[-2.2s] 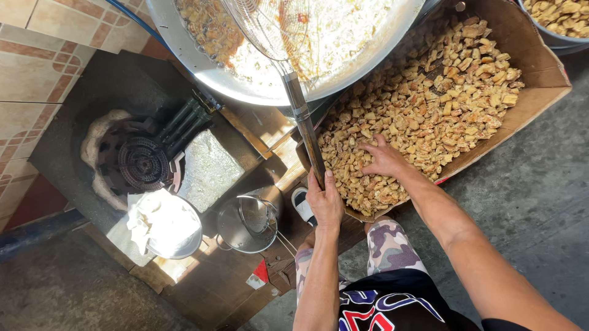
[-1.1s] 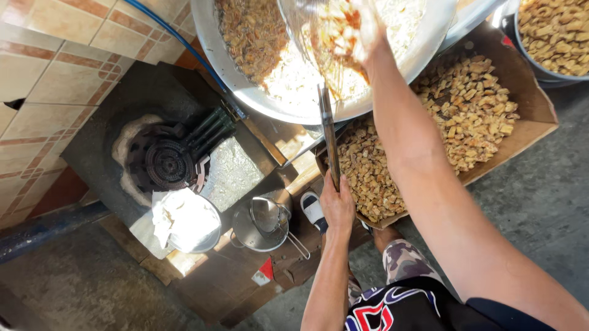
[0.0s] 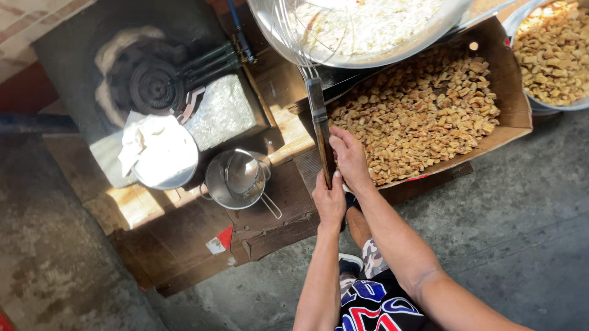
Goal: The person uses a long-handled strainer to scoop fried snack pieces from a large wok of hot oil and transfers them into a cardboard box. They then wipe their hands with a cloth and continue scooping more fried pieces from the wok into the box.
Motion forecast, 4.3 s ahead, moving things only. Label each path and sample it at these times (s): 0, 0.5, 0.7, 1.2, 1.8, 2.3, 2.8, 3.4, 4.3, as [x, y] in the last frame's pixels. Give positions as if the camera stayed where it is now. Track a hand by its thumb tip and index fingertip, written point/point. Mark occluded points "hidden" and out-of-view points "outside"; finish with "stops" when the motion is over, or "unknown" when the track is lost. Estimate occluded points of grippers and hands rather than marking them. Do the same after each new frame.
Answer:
long-handled wire strainer: [308, 51] [184, 244] [183, 259] [215, 209] [196, 214] stops
white cloth: [143, 141] [143, 141] [143, 141] [143, 141] [143, 141] [143, 141] [159, 149] [123, 297] outside
left hand: [336, 172]/[330, 164] [320, 257]/[322, 256] [318, 259]/[322, 260] [321, 215]/[325, 213] [278, 216]/[270, 211] [214, 215]/[206, 209] [183, 214]/[183, 205] [143, 262]/[152, 250] outside
right hand: [332, 140]/[327, 133] [298, 236]/[298, 226] [299, 242]/[300, 233] [301, 203]/[302, 197] [296, 188]/[298, 181] [207, 153]/[211, 146] [195, 148]/[204, 144] [96, 269]/[100, 273] outside

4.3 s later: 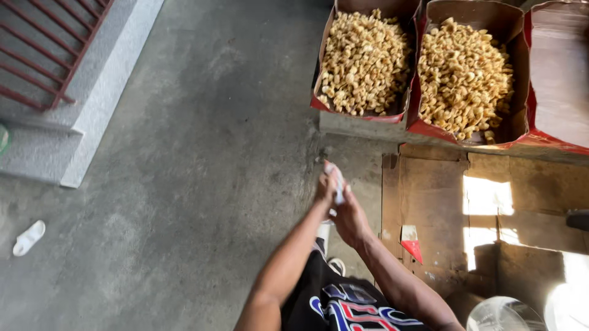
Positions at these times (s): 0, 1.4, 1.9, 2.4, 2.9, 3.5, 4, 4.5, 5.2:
white cloth: [337, 186] [247, 154] [268, 169] [347, 203] [386, 284] outside outside outside outside
left hand: [337, 166]/[337, 164] [235, 165]/[238, 157] [278, 168]/[278, 148] [349, 204]/[352, 183] [397, 274]/[402, 261] outside outside outside outside
right hand: [354, 184]/[338, 178] [248, 178]/[246, 169] [287, 146]/[277, 146] [376, 210]/[373, 202] [386, 309]/[390, 287] outside outside outside outside

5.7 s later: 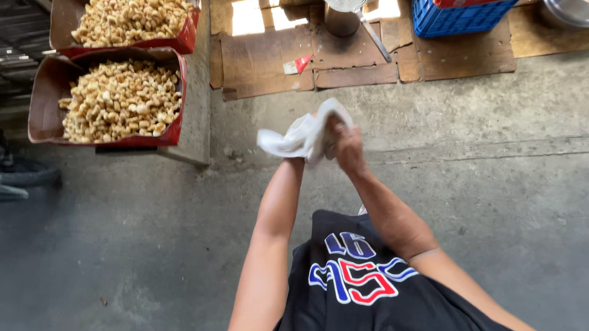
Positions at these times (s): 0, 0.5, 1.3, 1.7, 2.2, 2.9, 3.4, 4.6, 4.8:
white cloth: [306, 135] [330, 58] outside outside outside hidden hidden hidden hidden
left hand: [309, 106]/[326, 105] [346, 74]/[319, 58] outside outside outside outside [352, 63]/[353, 67] [564, 58]/[550, 62] [588, 35]/[581, 39]
right hand: [332, 128]/[324, 125] [335, 41]/[319, 43] outside outside outside [382, 88]/[374, 96] [313, 178]/[308, 183] outside outside

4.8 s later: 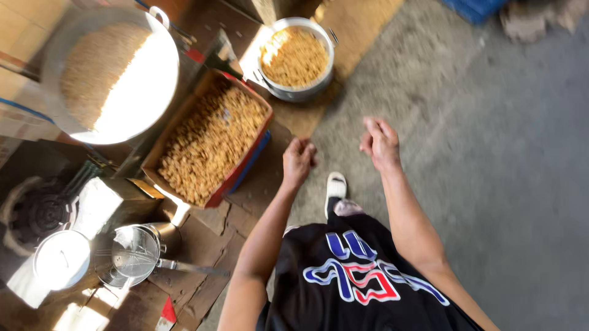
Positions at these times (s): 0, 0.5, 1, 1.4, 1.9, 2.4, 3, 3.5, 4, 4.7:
perforated metal steamer pan: [295, 57] [295, 57] [295, 57] [303, 67] [313, 52] [314, 65] [283, 161] [244, 230] [148, 310] outside
batch of fried snack pieces: [294, 58] [294, 58] [294, 58] [301, 67] [309, 49] [317, 59] [291, 161] [246, 240] outside outside
left hand: [314, 143]/[313, 141] [286, 60]/[284, 62] [269, 88]/[264, 92] [273, 101]/[265, 112] [275, 96]/[276, 101] [300, 137]/[305, 139] [324, 236]/[331, 235] [289, 306]/[300, 310] outside outside
right hand: [373, 122]/[368, 123] [335, 19]/[333, 22] [323, 32]/[325, 32] [323, 30]/[329, 31] [337, 9]/[340, 11] [295, 2]/[305, 4] [231, 106]/[238, 102] [179, 186]/[187, 181] [102, 242]/[112, 238] outside

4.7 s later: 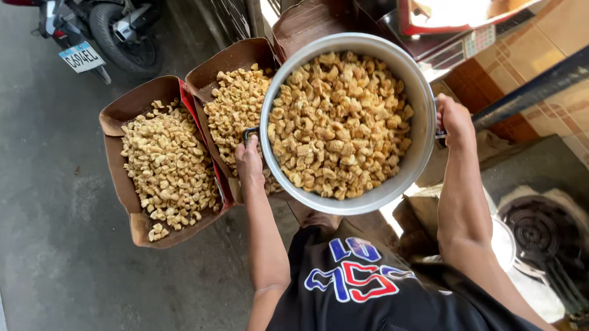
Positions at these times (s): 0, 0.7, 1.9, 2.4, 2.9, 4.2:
perforated metal steamer pan: [348, 124] [314, 62] [310, 45] [314, 53] [298, 53] [368, 116]
batch of fried snack pieces: [341, 125] [302, 54] [279, 70] stops
left hand: [253, 137]/[250, 145] [255, 122]/[261, 131] [278, 125]/[280, 133] [278, 130]/[281, 137] [259, 135]/[265, 137] [293, 107]/[284, 97]
right hand: [441, 97]/[443, 110] [390, 1]/[385, 15] unknown

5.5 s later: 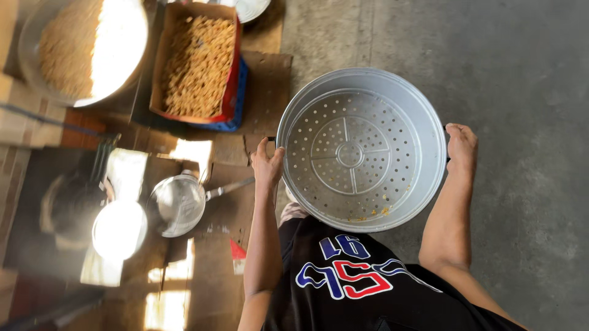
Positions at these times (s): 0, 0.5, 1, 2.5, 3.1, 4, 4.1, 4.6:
perforated metal steamer pan: [361, 150] [391, 73] [352, 0] [258, 16] [265, 21] outside stops
left hand: [280, 151]/[263, 139] [321, 61]/[308, 55] [291, 0]/[280, 2] [243, 46]/[242, 53] [249, 51]/[247, 58] outside outside outside
right hand: [449, 126]/[447, 125] [477, 68]/[475, 71] outside outside outside outside outside outside

